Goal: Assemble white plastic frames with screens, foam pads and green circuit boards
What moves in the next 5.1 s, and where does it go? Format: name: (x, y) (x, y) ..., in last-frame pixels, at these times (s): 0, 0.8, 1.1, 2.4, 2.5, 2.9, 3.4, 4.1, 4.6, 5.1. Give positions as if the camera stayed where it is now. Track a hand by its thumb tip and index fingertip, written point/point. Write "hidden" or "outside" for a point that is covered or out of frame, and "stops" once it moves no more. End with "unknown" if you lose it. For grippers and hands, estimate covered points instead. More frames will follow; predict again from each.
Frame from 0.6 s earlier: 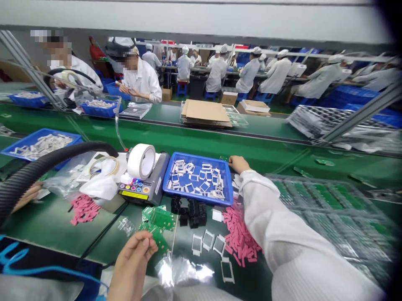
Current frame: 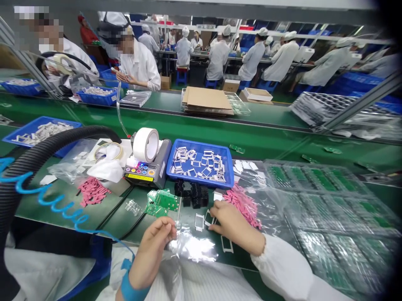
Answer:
white plastic frame: (209, 218) (166, 243) (128, 258) outside outside (176, 294) outside (168, 278) (168, 280) (167, 275)
small dark screen: hidden hidden (206, 197) (143, 275) (161, 274) (190, 261) (188, 263) (179, 251) (178, 248) (176, 248)
left hand: (172, 223)/(174, 225) (167, 235)/(168, 230) (126, 253)/(132, 240) (107, 288)/(136, 274) outside/(155, 297) outside/(189, 281) outside/(194, 292) (161, 282)/(182, 270) outside/(182, 272) (167, 298)/(182, 269)
right hand: (211, 225)/(213, 221) (204, 204)/(202, 198) (207, 197)/(207, 197) (151, 267)/(145, 265) (171, 262)/(162, 263) (202, 252)/(197, 248) (198, 256)/(196, 240) (189, 240)/(187, 246) (183, 238)/(183, 246) (183, 236)/(181, 243)

